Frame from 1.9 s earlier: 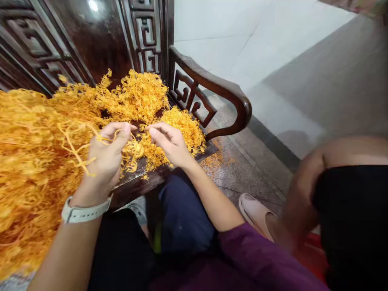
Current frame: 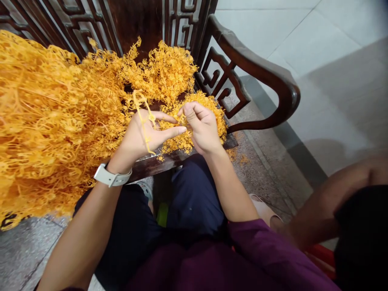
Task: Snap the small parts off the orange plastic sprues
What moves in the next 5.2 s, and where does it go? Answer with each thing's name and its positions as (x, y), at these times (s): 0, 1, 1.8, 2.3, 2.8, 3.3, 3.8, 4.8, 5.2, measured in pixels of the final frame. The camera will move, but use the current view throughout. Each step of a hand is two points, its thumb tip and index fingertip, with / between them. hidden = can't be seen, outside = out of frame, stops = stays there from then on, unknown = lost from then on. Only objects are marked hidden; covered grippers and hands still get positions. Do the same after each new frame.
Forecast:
orange plastic branched sprue: (153, 118) (155, 118) (160, 121) (164, 125) (163, 122) (159, 123) (153, 122) (146, 113) (147, 114)
left hand: (186, 130)/(177, 125) (178, 137)/(174, 141) (182, 126)/(174, 130) (188, 130)/(182, 130) (186, 130)/(183, 132) (169, 139)/(170, 142) (175, 140)/(172, 142) (173, 124)/(170, 122) (183, 125)/(173, 128)
right hand: (185, 101)/(178, 116) (195, 97)/(194, 102) (194, 109)/(193, 121) (190, 120)/(188, 116) (190, 118)/(190, 113) (176, 131)/(178, 121) (185, 112)/(188, 110) (173, 111)/(178, 116) (176, 114)/(178, 119)

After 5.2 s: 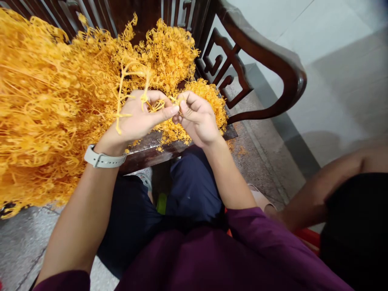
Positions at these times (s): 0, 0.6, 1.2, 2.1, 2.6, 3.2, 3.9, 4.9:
orange plastic branched sprue: (146, 99) (146, 99) (131, 90) (122, 83) (143, 95) (157, 96) (151, 93) (151, 92)
left hand: (184, 111)/(174, 115) (185, 115)/(174, 124) (164, 80)/(162, 93) (141, 57)/(143, 80) (182, 104)/(174, 109) (170, 110)/(167, 113) (174, 116)/(163, 122) (173, 121)/(162, 123)
right hand: (177, 97)/(179, 106) (181, 113)/(180, 112) (200, 94)/(206, 93) (165, 111)/(165, 104) (168, 108)/(167, 98) (164, 111)/(166, 95) (175, 95)/(179, 99) (180, 97)/(178, 102)

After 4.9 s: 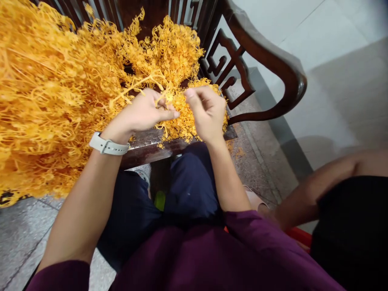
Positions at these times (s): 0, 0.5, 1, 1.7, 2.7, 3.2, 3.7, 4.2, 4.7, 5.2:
orange plastic branched sprue: (158, 87) (157, 94) (147, 87) (145, 83) (163, 95) (158, 89) (89, 53) (128, 73) (142, 86) (179, 87)
left hand: (178, 117)/(167, 118) (174, 117)/(168, 123) (170, 112)/(161, 120) (179, 101)/(176, 109) (175, 73)/(170, 95) (181, 87)/(176, 107) (117, 35)/(123, 67) (152, 61)/(157, 80) (155, 53)/(166, 86) (187, 93)/(181, 97)
right hand: (186, 94)/(183, 99) (165, 107)/(174, 103) (175, 102)/(180, 102) (210, 94)/(212, 97) (185, 97)/(187, 100) (187, 97)/(187, 105) (178, 114)/(179, 121) (192, 98)/(194, 97) (174, 105)/(175, 108) (197, 93)/(196, 100)

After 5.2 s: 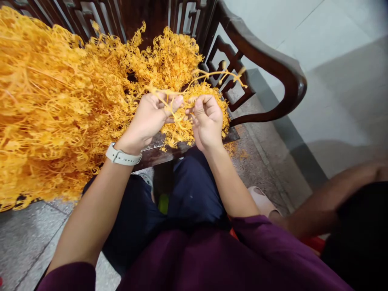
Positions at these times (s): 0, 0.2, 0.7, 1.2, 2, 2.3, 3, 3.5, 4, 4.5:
orange plastic branched sprue: (179, 93) (170, 91) (172, 96) (175, 96) (159, 82) (157, 89) (152, 85) (160, 88) (138, 91) (150, 94)
left hand: (187, 99)/(181, 103) (173, 94)/(172, 101) (183, 107)/(175, 104) (186, 103)/(176, 100) (151, 59)/(165, 78) (159, 89)/(170, 80) (173, 87)/(169, 70) (180, 94)/(177, 79) (150, 84)/(148, 74) (174, 92)/(166, 80)
right hand: (196, 98)/(196, 104) (199, 99)/(199, 103) (182, 108)/(185, 106) (188, 109)/(186, 107) (196, 103)/(196, 102) (199, 103)/(197, 103) (182, 109)/(183, 106) (186, 108)/(189, 107) (212, 98)/(213, 101) (194, 101)/(194, 100)

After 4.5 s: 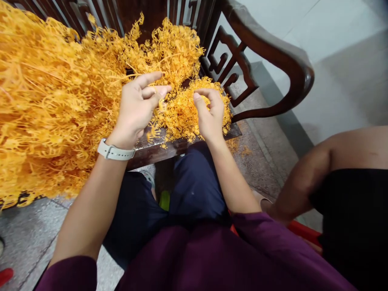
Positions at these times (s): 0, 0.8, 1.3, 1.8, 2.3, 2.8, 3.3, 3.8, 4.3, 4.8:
orange plastic branched sprue: (149, 89) (169, 100) (152, 96) (149, 86) (158, 91) (169, 92) (172, 90) (185, 104) (168, 110) (168, 104)
left hand: (173, 86)/(165, 74) (179, 91)/(177, 73) (170, 101)/(166, 61) (174, 81)/(160, 71) (178, 85)/(169, 74) (185, 86)/(180, 95) (183, 115)/(179, 122) (181, 100)/(174, 106) (167, 83)/(150, 96) (168, 89)/(156, 97)
right hand: (195, 95)/(194, 94) (183, 104)/(181, 107) (196, 114)/(191, 115) (195, 97)/(204, 91) (170, 110)/(174, 113) (187, 100)/(185, 100) (188, 99)/(188, 105) (203, 88)/(201, 96) (190, 99)/(195, 106) (185, 104)/(188, 101)

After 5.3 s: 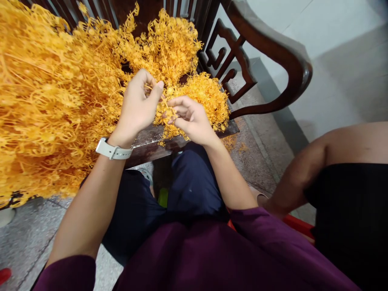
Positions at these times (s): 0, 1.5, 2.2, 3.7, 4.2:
orange plastic branched sprue: (162, 100) (170, 95) (144, 85) (170, 94) (170, 94)
left hand: (168, 83)/(157, 92) (192, 101)/(173, 93) (152, 63)/(142, 72) (185, 99)/(170, 106) (188, 90)/(169, 106)
right hand: (169, 122)/(168, 107) (180, 103)/(178, 108) (207, 91)/(209, 87) (174, 103)/(177, 105) (171, 103)/(177, 103)

